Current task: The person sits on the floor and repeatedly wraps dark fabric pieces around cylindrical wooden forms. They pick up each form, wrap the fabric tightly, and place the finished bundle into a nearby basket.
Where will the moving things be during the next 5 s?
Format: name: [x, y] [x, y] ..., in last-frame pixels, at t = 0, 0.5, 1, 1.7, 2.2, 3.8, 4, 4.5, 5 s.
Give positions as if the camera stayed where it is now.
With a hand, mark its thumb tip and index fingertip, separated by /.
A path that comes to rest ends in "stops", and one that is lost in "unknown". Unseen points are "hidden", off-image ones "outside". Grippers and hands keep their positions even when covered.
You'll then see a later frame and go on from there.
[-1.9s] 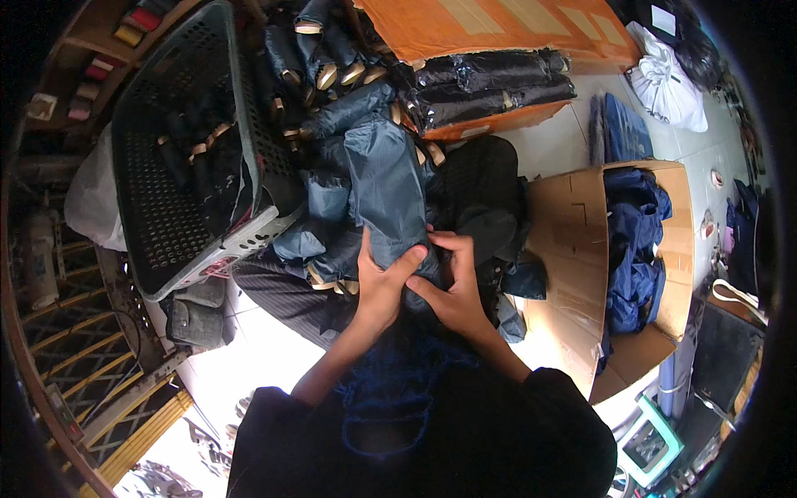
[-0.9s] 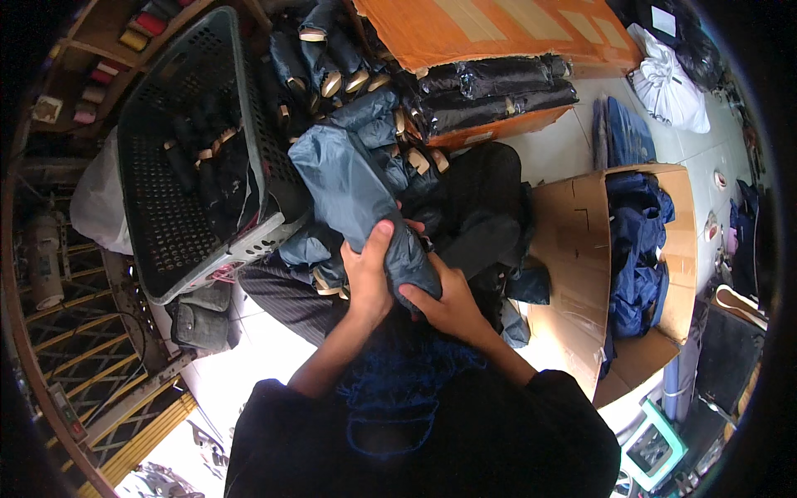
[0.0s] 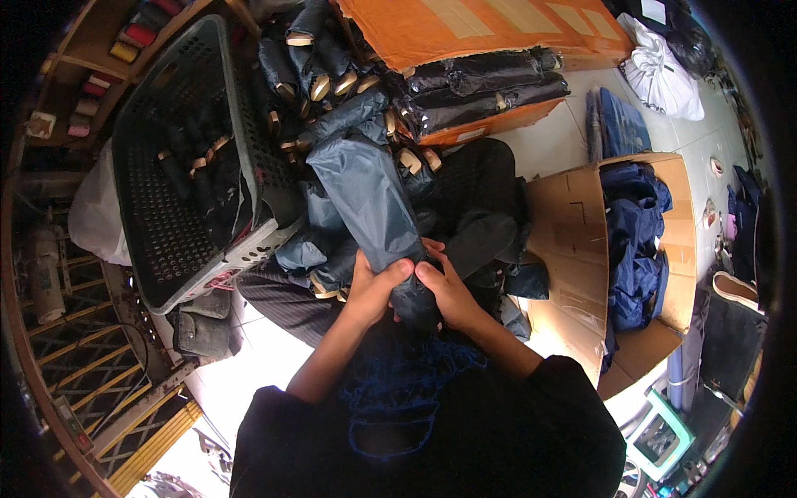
folded umbrella in blue-grey sleeve: [377, 224] [378, 224] [365, 210] [367, 211] [372, 210] [326, 175] stops
blue-grey fabric sleeve: hidden hidden hidden hidden hidden [452, 237] [419, 214] [382, 221] [367, 132]
left hand: [410, 264]/[423, 243] [424, 265]/[425, 224] [412, 238]/[412, 224] [424, 246]/[421, 233] [431, 246]/[427, 237] [442, 230]/[434, 211] [398, 209]/[389, 198] [324, 198]/[330, 200] [227, 128]/[234, 132]
right hand: [416, 258]/[403, 250] [417, 252]/[402, 260] [406, 269]/[399, 257] [446, 230]/[413, 239] [423, 249]/[413, 240] [464, 215]/[464, 187] [433, 200]/[430, 174] [380, 175]/[389, 169] [376, 166]/[379, 130]

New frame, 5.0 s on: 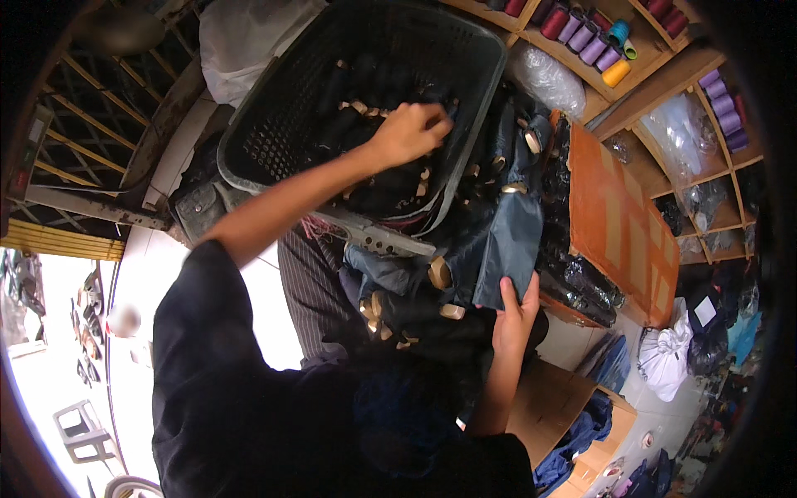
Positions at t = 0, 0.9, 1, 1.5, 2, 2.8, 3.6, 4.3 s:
blue-grey fabric sleeve: [511, 249] [509, 282] [509, 282] [509, 282] [509, 282] [508, 312] [497, 290] [501, 287]
folded dark umbrella with wooden handle: hidden [402, 149] [413, 128] [522, 352] [486, 371] [500, 376] [488, 359] [473, 351]
left hand: [445, 137]/[437, 141] [389, 164]/[394, 137] [400, 146]/[400, 116] [493, 368]/[503, 345] [471, 311]/[480, 307] [497, 351]/[504, 350] [492, 326]/[487, 312] [490, 332]/[488, 324]
right hand: [505, 280]/[520, 258] [493, 315]/[511, 289] [498, 318]/[511, 297] [554, 362]/[527, 322] [516, 368]/[495, 349] [501, 375]/[522, 351] [485, 364]/[514, 346] [480, 356]/[498, 334]

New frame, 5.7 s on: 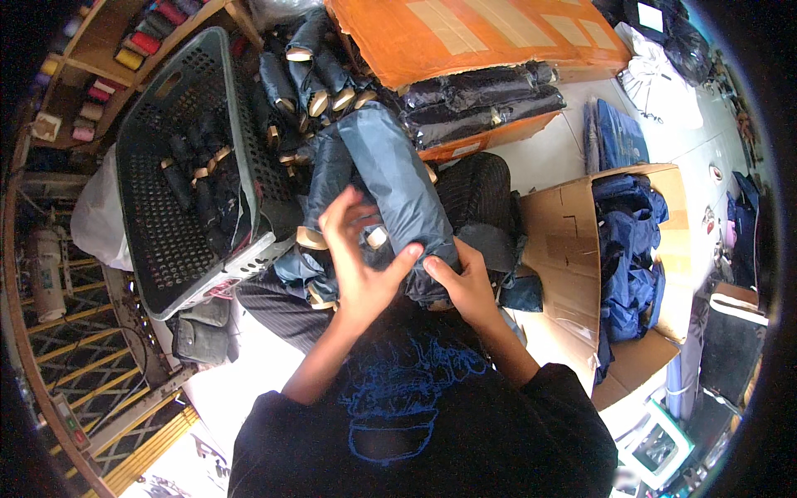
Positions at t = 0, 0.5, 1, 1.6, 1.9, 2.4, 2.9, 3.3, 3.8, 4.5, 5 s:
blue-grey fabric sleeve: [396, 184] [393, 179] [344, 182] [359, 224] [378, 272] hidden hidden hidden hidden hidden hidden
folded dark umbrella with wooden handle: [421, 243] [418, 232] [374, 234] [370, 235] [335, 282] stops
blue-grey fabric sleeve: hidden hidden hidden hidden [467, 235] [397, 256] [366, 194] [397, 190] [394, 191] stops
folded dark umbrella with wooden handle: hidden hidden hidden hidden hidden hidden hidden [242, 241] [230, 242] [424, 252] [475, 272]
left hand: [416, 246]/[369, 195] [405, 245]/[403, 242] [378, 214]/[385, 194] [368, 272]/[349, 253] [351, 294]/[340, 266] [383, 240]/[374, 233] [226, 176]/[239, 182] [236, 263]/[249, 237] [232, 241]/[229, 213] [416, 294]/[401, 220] [377, 256]/[390, 232]
right hand: [423, 263]/[419, 248] [425, 251]/[423, 243] [403, 272]/[399, 248] [448, 261]/[453, 237] [478, 232]/[486, 219] [404, 244]/[405, 221] [371, 233]/[371, 228] [403, 210]/[404, 212] [400, 212]/[398, 193] [466, 204]/[418, 205] [491, 250]/[471, 241]

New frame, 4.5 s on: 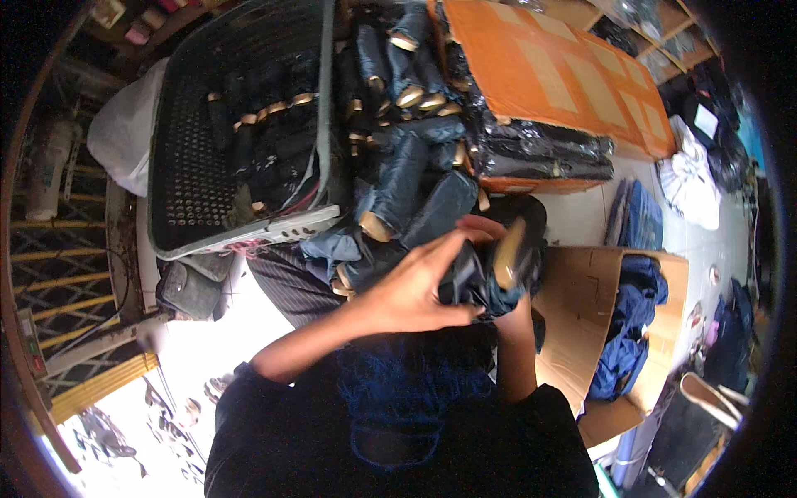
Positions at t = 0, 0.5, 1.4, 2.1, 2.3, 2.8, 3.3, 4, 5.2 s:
blue-grey fabric sleeve: [442, 208] [442, 208] [455, 237] [447, 256] [445, 237] [421, 226] [413, 229] [402, 224] [417, 254]
folded dark umbrella with wooden handle: [483, 274] [500, 302] [475, 322] [458, 323] [459, 316] [450, 299] [443, 300] [437, 290] [434, 315]
left hand: [471, 310]/[484, 240] [421, 262]/[443, 243] [443, 276]/[451, 269] [419, 284]/[430, 273] [429, 301]/[437, 292] [437, 264]/[452, 258] [441, 285]/[449, 269] [434, 271]/[442, 259] [446, 312]/[443, 289]
right hand: [528, 242]/[479, 228] [522, 287]/[502, 273] [477, 302]/[474, 272] [469, 297]/[469, 271] [471, 295]/[474, 269] [454, 307]/[464, 280] [441, 307]/[459, 282] [439, 299]/[458, 291] [443, 313]/[438, 292]

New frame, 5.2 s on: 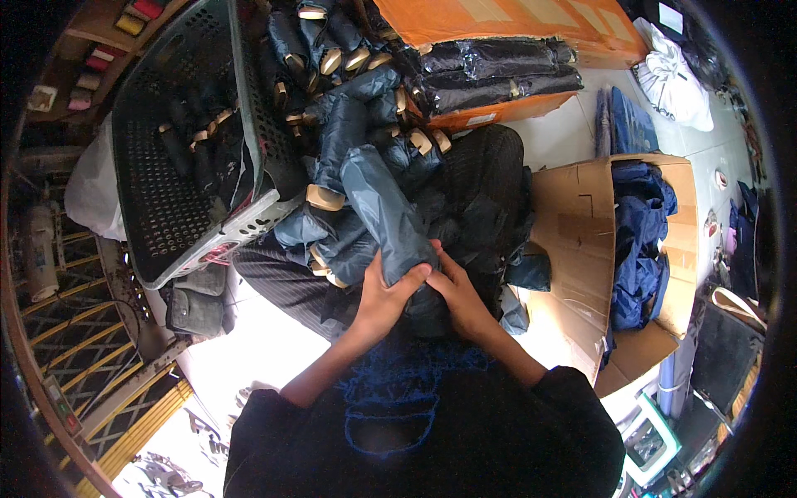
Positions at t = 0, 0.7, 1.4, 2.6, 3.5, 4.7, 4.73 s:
blue-grey fabric sleeve: [386, 214] [371, 210] [349, 181] [363, 157] [349, 153] [365, 166] [361, 169]
folded dark umbrella with wooden handle: [415, 274] [408, 265] [382, 238] [389, 198] [366, 181] [372, 188] [368, 188]
left hand: [423, 268]/[417, 244] [426, 264]/[421, 232] [396, 240]/[400, 195] [390, 217]/[395, 183] [384, 209]/[385, 161] [400, 213]/[402, 187] [401, 216]/[404, 189]
right hand: [422, 270]/[418, 248] [410, 286]/[411, 256] [407, 248]/[390, 236] [403, 229]/[412, 201] [402, 235]/[405, 191] [387, 240]/[405, 210] [388, 239]/[410, 214]

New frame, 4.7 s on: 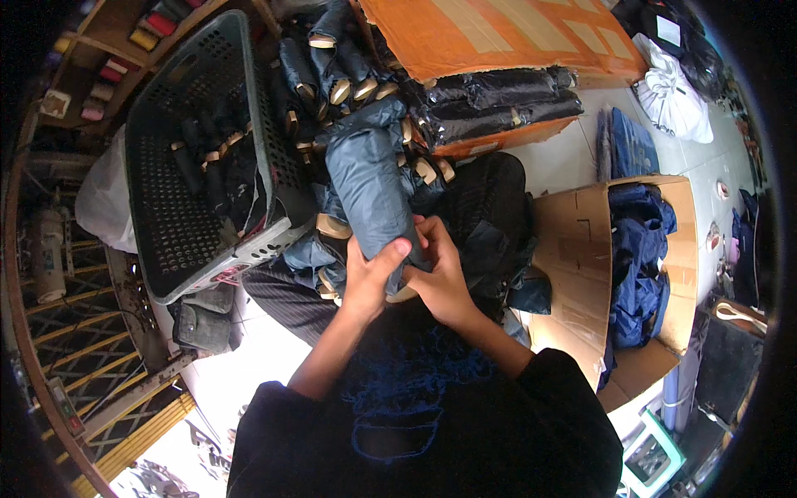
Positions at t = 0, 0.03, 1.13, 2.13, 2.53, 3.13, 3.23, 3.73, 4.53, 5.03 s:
blue-grey fabric sleeve: [374, 197] [370, 199] [476, 188] stops
folded dark umbrella with wooden handle: [380, 218] [377, 218] [475, 187] stops
blue-grey fabric sleeve: hidden hidden hidden [561, 233] [500, 237] [341, 228] [335, 220] [421, 180] [390, 186] [390, 186]
folded dark umbrella with wooden handle: hidden hidden hidden hidden hidden hidden hidden [271, 193] [248, 189] [467, 278]
left hand: [407, 244]/[409, 217] [407, 247]/[410, 219] [411, 260]/[393, 219] [495, 289]/[501, 263] [462, 247]/[463, 224] [323, 236]/[308, 221] [286, 208]/[275, 192] [271, 193]/[260, 199] [216, 242]/[209, 180] [418, 251]/[442, 218]
right hand: [393, 267]/[411, 240] [394, 267]/[415, 243] [453, 225]/[452, 205] [609, 220]/[605, 212] [514, 218]/[515, 214] [385, 222]/[397, 204] [381, 202]/[389, 187] [475, 160]/[467, 147] [420, 241]/[411, 249] [481, 299]/[453, 276]

